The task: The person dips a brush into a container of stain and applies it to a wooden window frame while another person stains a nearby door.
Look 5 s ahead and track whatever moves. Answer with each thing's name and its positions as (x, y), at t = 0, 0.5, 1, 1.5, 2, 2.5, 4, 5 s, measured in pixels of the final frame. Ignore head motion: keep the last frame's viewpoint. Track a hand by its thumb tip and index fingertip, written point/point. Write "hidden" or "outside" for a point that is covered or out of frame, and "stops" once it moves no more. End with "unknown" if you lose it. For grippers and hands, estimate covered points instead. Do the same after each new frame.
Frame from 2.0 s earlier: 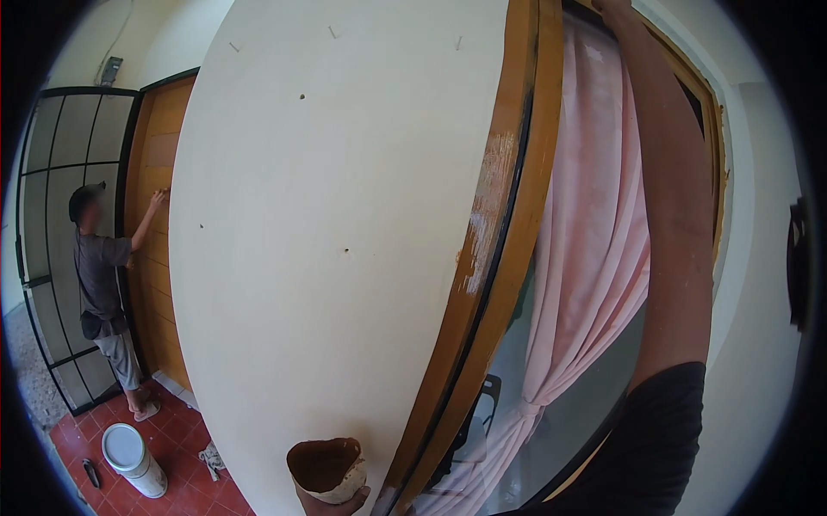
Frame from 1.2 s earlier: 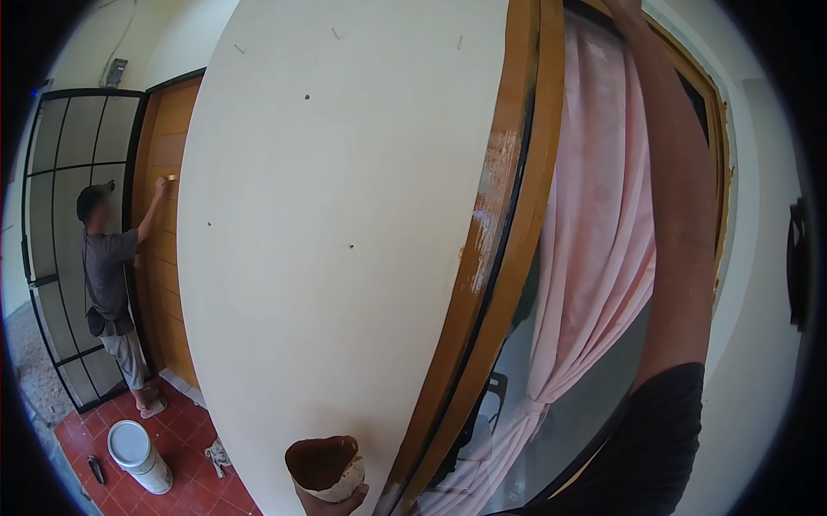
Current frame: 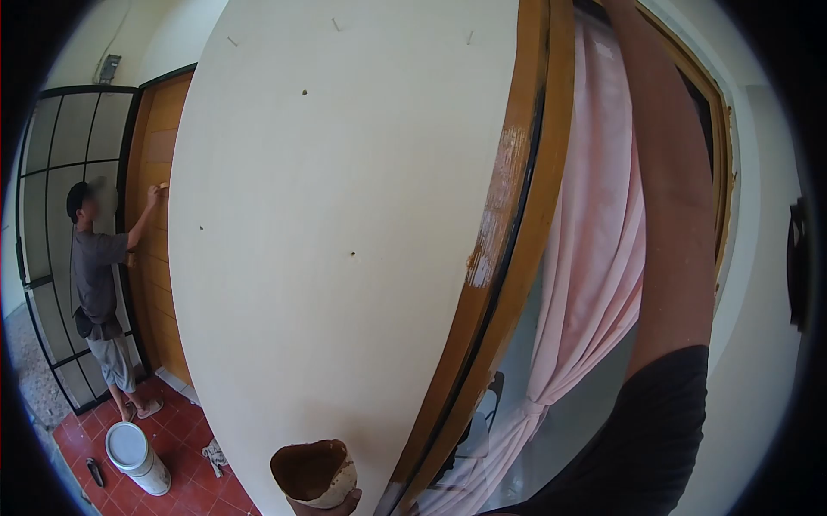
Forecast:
cut plastic stain container: (320, 478) (316, 478) (319, 488) (327, 498) (341, 501) (328, 503) outside outside
wooden paintbrush with red tip: hidden hidden hidden (594, 31) (605, 143) (577, 440) outside outside

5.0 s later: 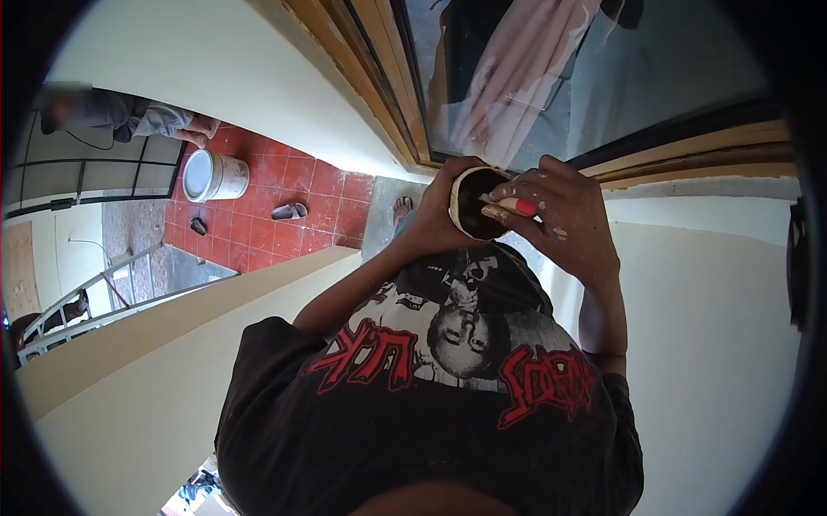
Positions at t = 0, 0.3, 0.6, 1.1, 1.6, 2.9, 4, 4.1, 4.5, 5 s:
cut plastic stain container: (481, 203) (480, 204) (469, 203) (471, 197) (472, 182) (451, 160) (335, 162) (314, 161) (282, 163) (278, 167)
wooden paintbrush with red tip: (508, 205) (500, 205) (502, 200) (531, 187) (523, 184) (552, 151) hidden hidden hidden hidden
left hand: (498, 239)/(480, 166) (496, 239)/(477, 166) (486, 236)/(466, 166) (483, 230)/(459, 162) (488, 220)/(457, 150) (482, 191)/(437, 132) (385, 179)/(322, 136) (368, 179)/(306, 138) (337, 173)/(283, 133) (332, 177)/(281, 139)
right hand: (501, 217)/(502, 197) (498, 221)/(499, 200) (499, 213)/(501, 198) (518, 187)/(524, 175) (513, 180)/(523, 174) (576, 147)/(582, 153) unknown

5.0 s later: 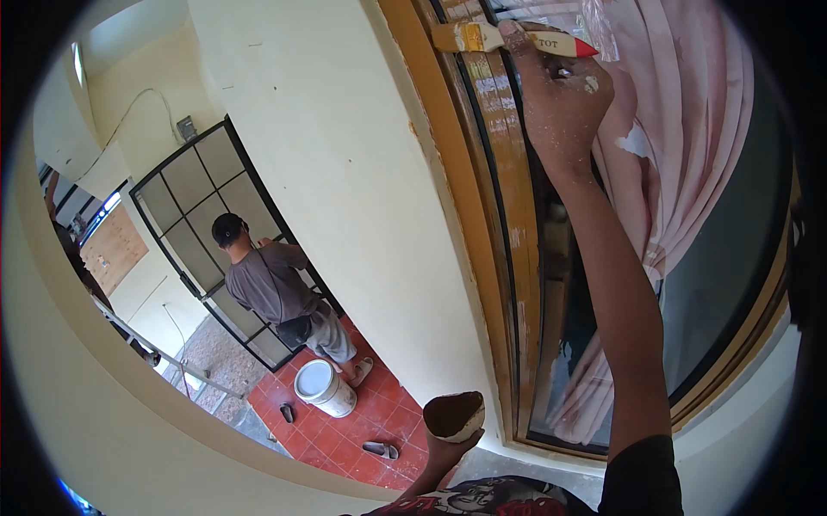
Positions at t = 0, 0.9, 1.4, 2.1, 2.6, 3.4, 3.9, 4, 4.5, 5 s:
cut plastic stain container: (454, 417) (451, 419) (448, 423) (445, 421) (443, 420) (439, 418) stops
wooden paintbrush with red tip: (510, 39) (531, 110) (533, 141) (539, 136) (539, 171) (551, 212) (546, 240) (530, 257) (528, 284) (534, 299)
right hand: (508, 38)/(521, 42) (522, 100)/(531, 104) (524, 132)/(531, 129) (529, 146)/(538, 135) (528, 178)/(540, 167) (542, 216)/(551, 209) (542, 244)/(548, 239) (533, 258)/(539, 252) (526, 284)/(532, 278) (531, 299)/(542, 294)

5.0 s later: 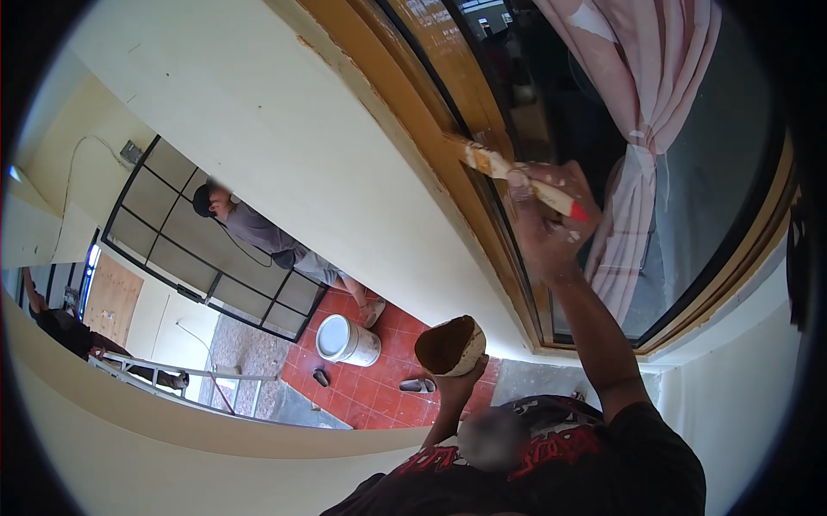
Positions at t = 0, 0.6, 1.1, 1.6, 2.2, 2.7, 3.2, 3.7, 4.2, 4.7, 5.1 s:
wooden paintbrush with red tip: (514, 175) (531, 169) (529, 174) (520, 190) (518, 217) (516, 220) (494, 170) (476, 135) (487, 151) (513, 237) (515, 233)
right hand: (510, 177)/(523, 166) (526, 175)/(538, 170) (526, 180)/(539, 180) (519, 198)/(532, 191) (517, 222)/(529, 216) (511, 222)/(522, 218) (487, 179)/(501, 174) (471, 143)/(482, 139) (482, 154)/(491, 150) (509, 234)/(519, 234) (510, 232)/(519, 227)

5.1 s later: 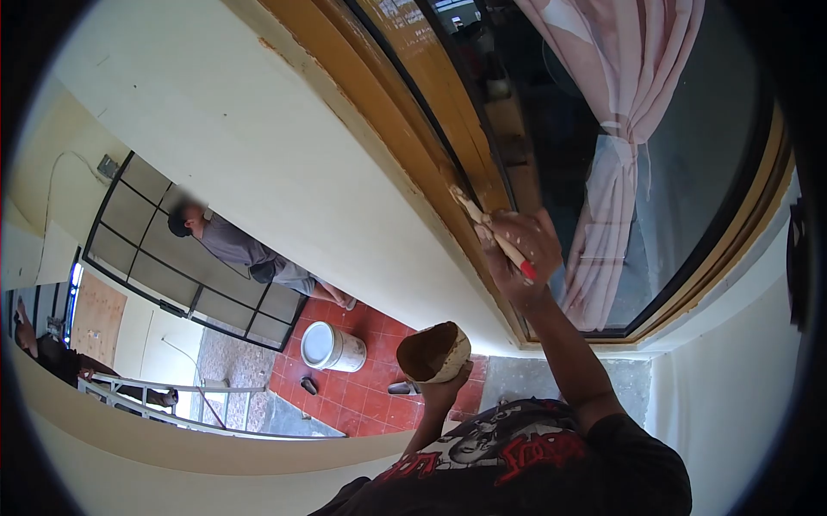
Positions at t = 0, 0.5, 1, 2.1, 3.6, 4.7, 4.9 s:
cut plastic stain container: (433, 353) (433, 353) (434, 355) (431, 353) (438, 353) (567, 354) (572, 356)
wooden paintbrush with red tip: (488, 228) (492, 208) (478, 170) (484, 132) (527, 250) (584, 355) (588, 352)
left hand: (466, 363)/(443, 345) (470, 363)/(440, 338) (469, 366)/(438, 342) (468, 363)/(441, 341) (471, 367)/(446, 344) (579, 381)/(565, 330) (586, 380)/(570, 331)
right hand: (484, 228)/(493, 222) (483, 206)/(493, 200) (474, 179)/(486, 172) (479, 138)/(486, 125) (528, 254)/(536, 247) (580, 364)/(583, 349) (586, 362)/(588, 350)

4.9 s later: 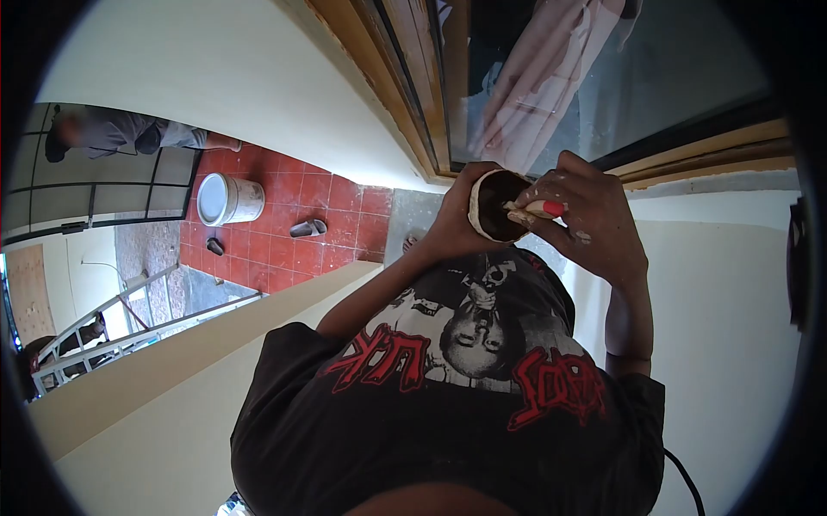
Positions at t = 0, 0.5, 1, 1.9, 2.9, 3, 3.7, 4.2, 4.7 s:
cut plastic stain container: (499, 205) (500, 207) (514, 205) (526, 183) (527, 192) (529, 191) (526, 192) (523, 191) (513, 182)
wooden paintbrush with red tip: (531, 208) (523, 206) (546, 205) (576, 188) (585, 181) (589, 182) (582, 193) (585, 200) (609, 181)
left hand: (517, 242)/(498, 170) (521, 245)/(499, 172) (530, 240)/(511, 170) (540, 218)/(517, 151) (542, 220)/(519, 158) (543, 218)/(520, 157) (537, 219)/(515, 159) (537, 221)/(515, 159) (531, 216)/(499, 151)
right hand: (526, 223)/(530, 205) (519, 221)/(526, 205) (541, 215)/(545, 201) (569, 185)/(574, 180) (579, 177)/(584, 170) (586, 173)/(591, 173) (585, 183)/(585, 182) (581, 191)/(595, 186) (615, 175)/(622, 180)

